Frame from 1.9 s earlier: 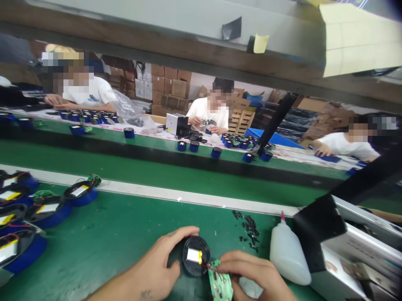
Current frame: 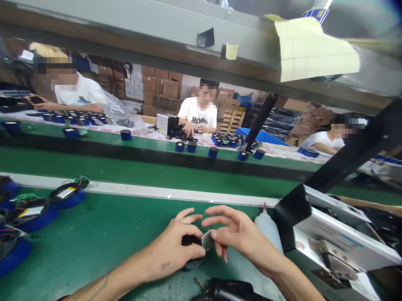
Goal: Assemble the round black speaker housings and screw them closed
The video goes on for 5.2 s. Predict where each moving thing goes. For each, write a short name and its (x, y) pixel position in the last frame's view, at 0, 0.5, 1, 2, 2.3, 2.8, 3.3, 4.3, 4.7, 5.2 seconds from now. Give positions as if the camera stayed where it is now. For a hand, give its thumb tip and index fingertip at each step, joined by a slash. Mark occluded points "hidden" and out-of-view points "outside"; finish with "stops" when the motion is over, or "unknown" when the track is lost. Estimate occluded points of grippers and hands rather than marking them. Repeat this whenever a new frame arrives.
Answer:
round black speaker housing: (192, 253) (188, 251) (182, 253) (178, 258) (179, 258) (180, 258) (177, 260) (177, 258) (181, 261) (178, 251)
green circuit board with grey back: (207, 241) (205, 242) (195, 245) (194, 252) (194, 253) (195, 253) (192, 257) (190, 251) (188, 253) (184, 235)
small black plastic piece: hidden hidden hidden (205, 217) (198, 222) (193, 232) hidden hidden hidden hidden
left hand: (203, 252)/(207, 251) (197, 248)/(205, 224) (188, 238)/(192, 232) (188, 244)/(194, 237) (188, 245)/(195, 237) (189, 244)/(190, 248) (187, 246)/(191, 255) (185, 243)/(191, 250) (183, 244)/(189, 249) (183, 228)/(179, 236)
right hand: (208, 235)/(205, 217) (202, 238)/(208, 233) (225, 211)/(226, 213) (203, 218)/(205, 221) (197, 223)/(198, 225) (189, 236)/(193, 236) (199, 239)/(196, 243) (187, 233)/(193, 237) (192, 233)/(191, 244) (186, 248)/(187, 224)

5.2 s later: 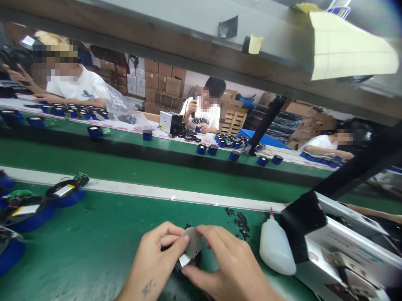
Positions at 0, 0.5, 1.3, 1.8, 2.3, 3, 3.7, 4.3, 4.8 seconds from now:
round black speaker housing: (187, 260) (187, 257) (183, 262) (181, 244) (174, 260) (177, 258) (177, 257) (173, 259) (175, 260)
green circuit board with grey back: (193, 242) (203, 240) (189, 251) (200, 246) (183, 257) (186, 257) (186, 255) (184, 257) (184, 258)
left hand: (192, 235)/(187, 243) (177, 252)/(186, 227) (188, 288)/(184, 219) (164, 260)/(178, 220) (166, 286)/(181, 217) (169, 280)/(177, 238) (176, 278)/(184, 267) (171, 279)/(166, 244) (174, 277)/(180, 240)
right hand: (195, 256)/(196, 230) (209, 247)/(196, 224) (195, 263)/(182, 244) (205, 257)/(194, 230) (200, 263)/(167, 247) (201, 261)/(178, 247) (195, 262)/(176, 249) (192, 264)/(177, 254) (194, 265)/(177, 259)

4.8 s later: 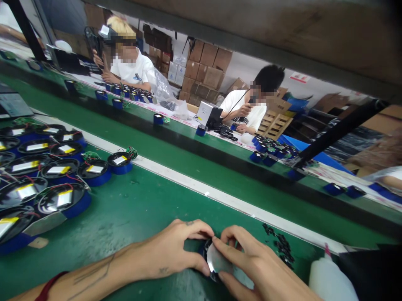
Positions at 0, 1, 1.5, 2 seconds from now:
left hand: (211, 277)/(218, 240) (212, 256)/(215, 228) (211, 257)/(218, 253) (215, 260)/(221, 263)
right hand: (230, 273)/(212, 258) (227, 270)/(213, 246) (224, 269)/(218, 256) (224, 263)/(218, 255)

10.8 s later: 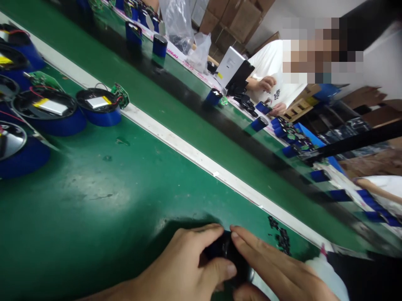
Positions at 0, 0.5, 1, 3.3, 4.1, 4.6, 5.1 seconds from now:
round black speaker housing: (222, 259) (229, 265) (230, 263) hidden hidden (261, 285) (261, 288)
round black lid: (231, 258) (239, 262) (239, 263) hidden hidden (264, 284) (264, 288)
left hand: (229, 260)/(238, 255) (235, 278)/(242, 262) (216, 273)/(236, 259) unknown
right hand: (245, 278)/(232, 237) (239, 280)/(233, 247) (236, 278)/(232, 237) unknown

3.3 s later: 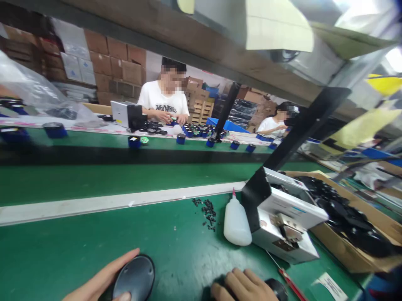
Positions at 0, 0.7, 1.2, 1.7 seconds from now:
black electric screwdriver: hidden (394, 198) (353, 220) (286, 198)

